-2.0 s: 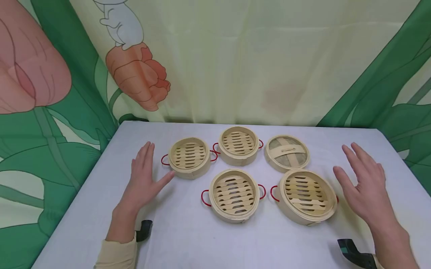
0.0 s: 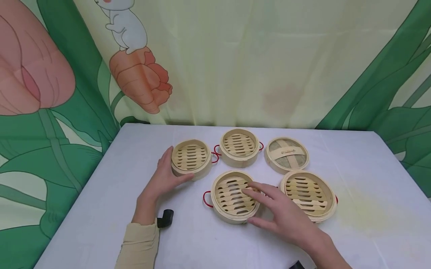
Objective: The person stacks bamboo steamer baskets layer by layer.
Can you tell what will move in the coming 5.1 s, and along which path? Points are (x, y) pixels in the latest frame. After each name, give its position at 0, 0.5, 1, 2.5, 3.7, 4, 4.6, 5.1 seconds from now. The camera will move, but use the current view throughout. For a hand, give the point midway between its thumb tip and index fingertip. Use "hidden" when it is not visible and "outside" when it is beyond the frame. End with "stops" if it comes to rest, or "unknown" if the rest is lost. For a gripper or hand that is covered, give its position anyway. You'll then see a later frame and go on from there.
bamboo steamer basket with red handles: (235, 197) (235, 197) (234, 197) (228, 173) (191, 148) (188, 150) stops
right hand: (248, 207) (248, 211) (250, 219) (241, 195) (200, 163) (197, 165) (194, 166) (192, 165)

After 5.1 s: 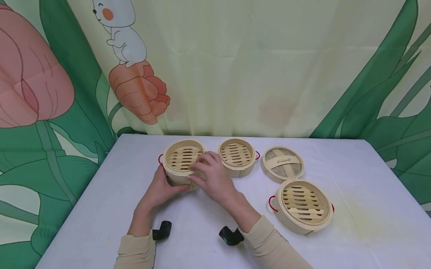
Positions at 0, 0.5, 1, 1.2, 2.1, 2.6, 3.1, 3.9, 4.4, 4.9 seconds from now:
bamboo steamer basket with red handles: (236, 156) (236, 156) (236, 156) (236, 156) (235, 156) (235, 156) (236, 156) (237, 151) (240, 144) (241, 136)
left hand: (183, 171) (168, 167) (171, 160) (175, 160) stops
right hand: (190, 174) (230, 152) (246, 153) (246, 153) (242, 164) (243, 168) (244, 169) (243, 162) (246, 155) (247, 149)

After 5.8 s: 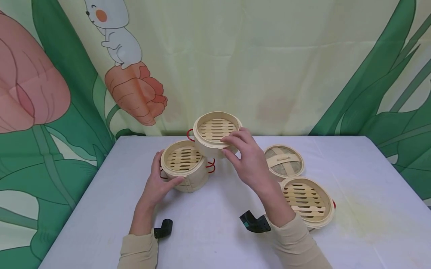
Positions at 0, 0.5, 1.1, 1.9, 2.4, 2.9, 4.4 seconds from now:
bamboo steamer basket with red handles: (217, 133) (192, 140) (180, 149) stops
left hand: (176, 164) (177, 163) (174, 163) (174, 163) (174, 163) (173, 163) (166, 148)
right hand: (224, 147) (198, 152) (184, 161) (183, 163) (188, 160) (199, 158) (269, 164)

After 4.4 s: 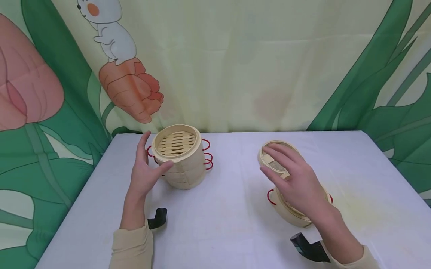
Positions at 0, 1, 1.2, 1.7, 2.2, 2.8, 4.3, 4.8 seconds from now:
bamboo steamer basket with red handles: (298, 203) (298, 203) (298, 203) (298, 203) (298, 203) (302, 198) (297, 197) (288, 189)
right hand: (266, 160) (316, 181) (315, 188) (313, 203) (312, 211) (318, 218) (316, 218) (309, 210)

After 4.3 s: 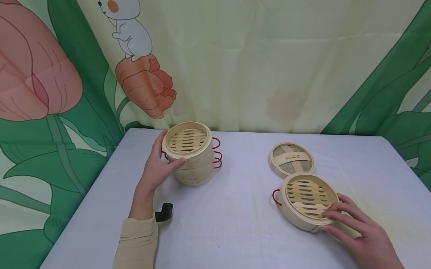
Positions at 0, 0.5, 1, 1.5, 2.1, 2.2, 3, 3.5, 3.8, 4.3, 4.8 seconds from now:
bamboo steamer basket with red handles: (309, 201) (301, 192) (290, 176) (269, 154) (248, 139) (246, 136) (218, 122) (206, 119) (198, 121) (187, 125) (183, 130)
right hand: (328, 224) (321, 215) (310, 201) (285, 179) (259, 159) (257, 156) (226, 139) (211, 132) (203, 132) (188, 136) (183, 140)

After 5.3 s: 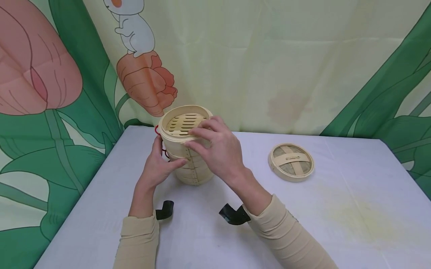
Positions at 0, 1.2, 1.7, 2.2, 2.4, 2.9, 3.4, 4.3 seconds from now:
left hand: (178, 144) (171, 137) (170, 130) (173, 126) (174, 126) stops
right hand: (189, 139) (216, 133) (243, 136) (266, 135) (273, 138) (301, 144) (303, 149) (297, 156)

